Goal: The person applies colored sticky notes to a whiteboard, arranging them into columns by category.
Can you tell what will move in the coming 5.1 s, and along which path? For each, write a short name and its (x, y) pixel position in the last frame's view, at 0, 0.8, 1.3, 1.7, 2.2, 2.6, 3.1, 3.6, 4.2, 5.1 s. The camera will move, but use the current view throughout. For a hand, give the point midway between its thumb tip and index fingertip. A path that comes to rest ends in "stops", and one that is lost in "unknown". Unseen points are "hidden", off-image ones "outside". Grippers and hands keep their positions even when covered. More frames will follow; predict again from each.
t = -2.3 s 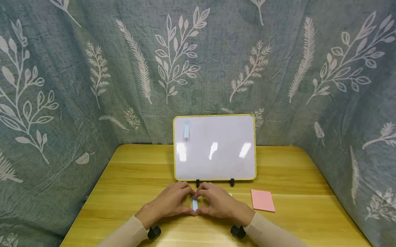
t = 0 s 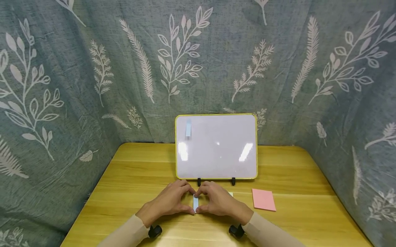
light blue sticky note strip: (196, 203) (196, 203) (196, 203) (196, 204) (196, 204) (197, 201) (196, 198) (196, 196) (195, 196) (198, 194)
right hand: (200, 201) (199, 201) (200, 200) (199, 203) (200, 203) (199, 202) (201, 196) (202, 197) (200, 197) (202, 187)

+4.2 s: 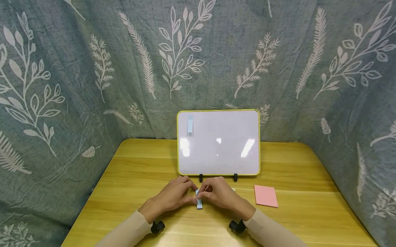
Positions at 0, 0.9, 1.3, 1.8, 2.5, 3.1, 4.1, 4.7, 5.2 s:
light blue sticky note strip: (197, 193) (200, 190) (201, 188) (201, 187) (205, 178) (207, 172) (201, 165) (201, 163) (196, 160)
left hand: (202, 193) (203, 194) (203, 194) (203, 193) (203, 193) (204, 193) (204, 165) (206, 161) (202, 159)
right hand: (202, 193) (204, 184) (206, 181) (207, 178) (211, 171) (213, 167) (210, 165) (208, 167) (208, 162)

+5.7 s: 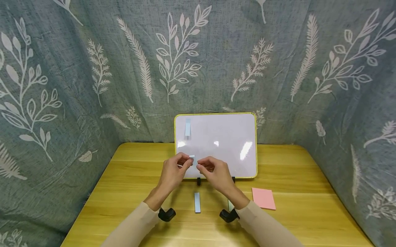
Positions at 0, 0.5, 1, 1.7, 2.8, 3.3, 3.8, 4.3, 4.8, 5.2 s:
light blue sticky note strip: (192, 160) (190, 157) (191, 152) (189, 150) stops
left hand: (198, 159) (195, 155) (189, 146) (185, 138) (186, 135) stops
right hand: (202, 163) (198, 162) (197, 157) (194, 153) stops

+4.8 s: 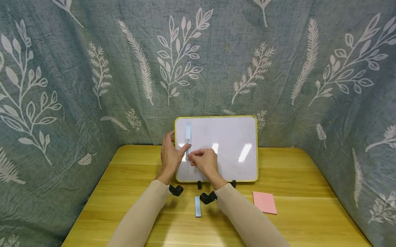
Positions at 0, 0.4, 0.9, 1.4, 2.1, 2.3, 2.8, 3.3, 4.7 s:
left hand: (187, 136) (188, 136) (188, 135) (186, 135) (187, 140) (190, 145) (199, 161) (202, 179) (201, 203)
right hand: (194, 154) (194, 154) (194, 154) (195, 155) (200, 157) (202, 159) (206, 167) (208, 178) (203, 202)

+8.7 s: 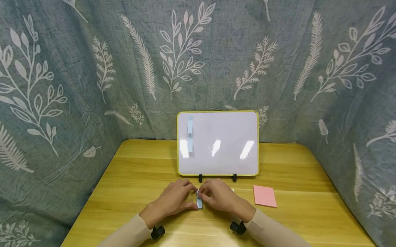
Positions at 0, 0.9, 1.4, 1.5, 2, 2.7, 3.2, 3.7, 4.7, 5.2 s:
light blue sticky note strip: (198, 195) (200, 194) (199, 194) (199, 194) (200, 193) (202, 191) (202, 190) (204, 188) (208, 175) (207, 175)
right hand: (203, 193) (204, 194) (203, 192) (203, 192) (206, 189) (209, 185) (210, 183) (211, 181) (215, 171) (215, 171)

